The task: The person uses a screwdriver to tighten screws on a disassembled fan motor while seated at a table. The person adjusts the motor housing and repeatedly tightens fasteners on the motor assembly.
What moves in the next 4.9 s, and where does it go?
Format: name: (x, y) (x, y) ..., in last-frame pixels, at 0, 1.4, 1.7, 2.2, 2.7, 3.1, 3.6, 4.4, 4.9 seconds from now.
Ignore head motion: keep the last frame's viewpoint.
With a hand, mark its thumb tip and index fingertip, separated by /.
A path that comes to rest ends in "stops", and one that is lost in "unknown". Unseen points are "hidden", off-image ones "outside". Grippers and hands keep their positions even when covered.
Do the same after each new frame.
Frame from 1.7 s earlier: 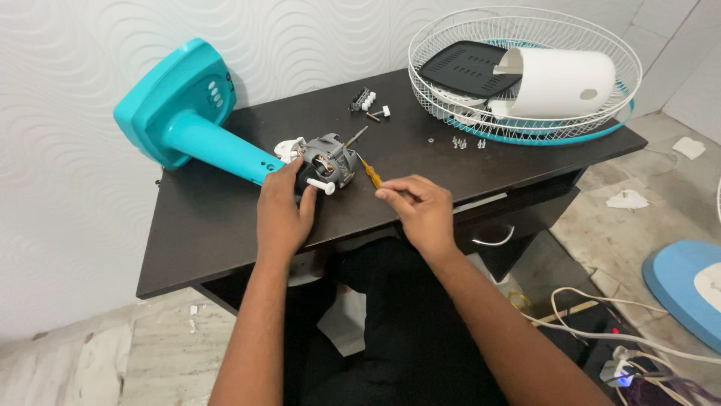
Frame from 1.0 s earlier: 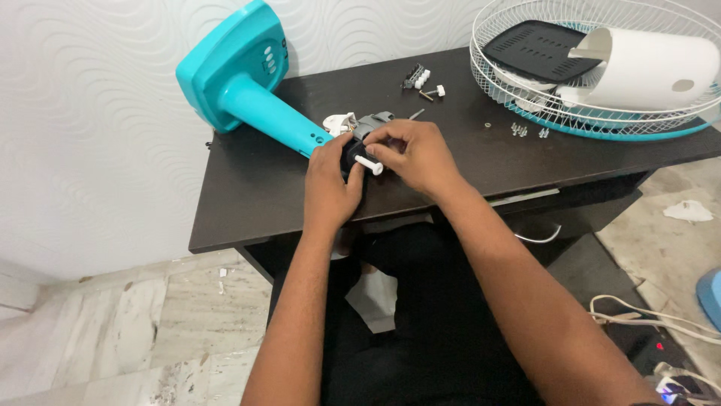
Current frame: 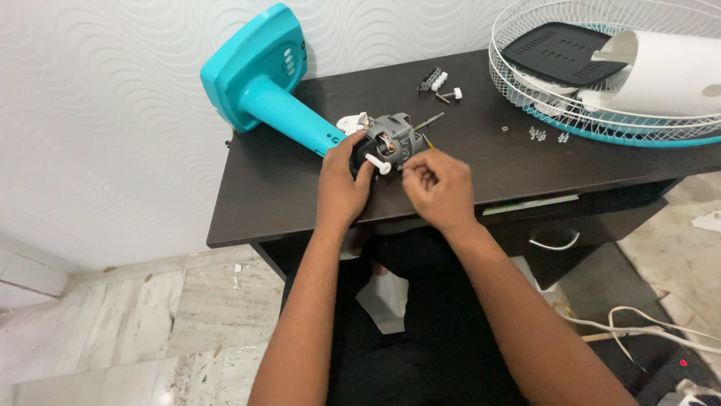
right hand: (409, 170)/(407, 168) (394, 162)/(396, 154) (376, 151)/(378, 143) (380, 149)/(382, 142) (375, 154)/(378, 146) (377, 157)/(378, 148) (377, 156)/(383, 151) (380, 160)/(380, 151) (383, 162)/(377, 150)

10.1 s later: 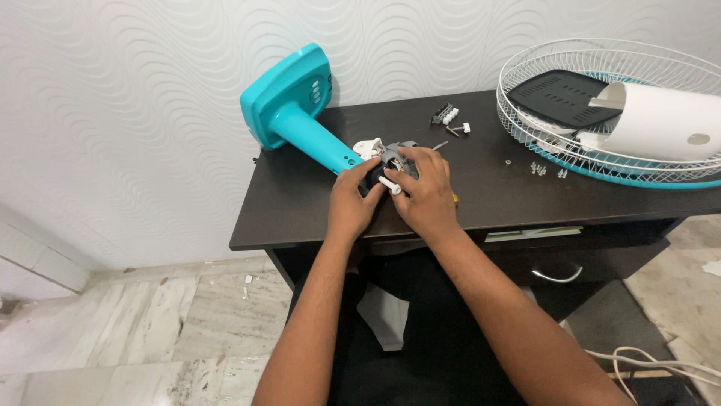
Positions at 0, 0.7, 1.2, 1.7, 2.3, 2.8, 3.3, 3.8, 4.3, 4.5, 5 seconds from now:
right hand: (392, 186)/(387, 172) (406, 196)/(385, 172) (407, 189)/(388, 173) (403, 187)/(387, 171) (414, 191)/(390, 172) (412, 202)/(386, 170) (410, 204)/(391, 173) (419, 185)/(389, 174) (416, 199)/(398, 174) stops

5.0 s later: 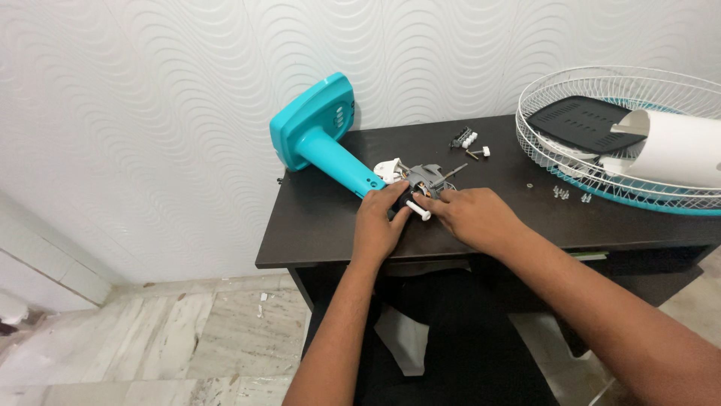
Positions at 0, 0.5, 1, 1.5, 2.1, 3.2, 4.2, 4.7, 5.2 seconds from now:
right hand: (439, 215)/(416, 195) (438, 214)/(416, 195) (440, 212)/(416, 198) (435, 219)/(417, 196) (474, 202)/(479, 198) (440, 193)/(440, 189) (448, 196)/(445, 189) stops

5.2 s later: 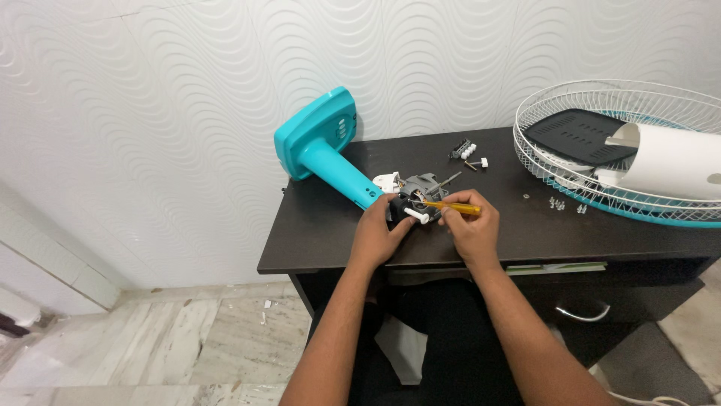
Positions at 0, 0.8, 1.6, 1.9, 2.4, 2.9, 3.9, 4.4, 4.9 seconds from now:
grey fan motor assembly: (420, 194) (422, 195) (422, 194) (425, 194) (427, 195) (427, 197) (429, 200) stops
yellow-handled screwdriver: (452, 206) (441, 214) (443, 215) (442, 219) (443, 215) (444, 220) (447, 229) (443, 237) (437, 233)
left hand: (413, 221)/(396, 200) (412, 219)/(395, 197) (412, 218)/(392, 194) (413, 218)/(396, 193) (415, 220)/(399, 194) (414, 223)/(403, 195) (414, 232)/(403, 199) stops
right hand: (446, 207)/(444, 203) (448, 211)/(452, 197) (452, 216)/(456, 214) (446, 220)/(454, 220) (438, 214)/(453, 209) (448, 226)/(457, 215) (450, 224)/(453, 240) (443, 237)/(451, 239) (443, 235)/(447, 242)

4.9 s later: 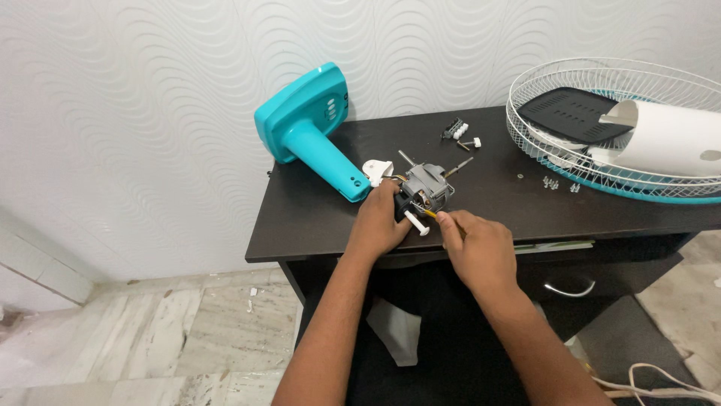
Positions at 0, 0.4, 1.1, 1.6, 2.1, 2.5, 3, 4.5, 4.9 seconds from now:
left hand: (411, 219)/(397, 192) (410, 220)/(395, 174) (412, 219)/(393, 177) (414, 215)/(397, 186) stops
right hand: (441, 217)/(445, 224) (436, 226)/(443, 217) (441, 222)/(448, 214) (447, 227)/(454, 216) (440, 212)/(442, 206) (438, 221)/(446, 213) (437, 223)/(448, 214) (435, 226)/(443, 218) (439, 221)/(435, 227)

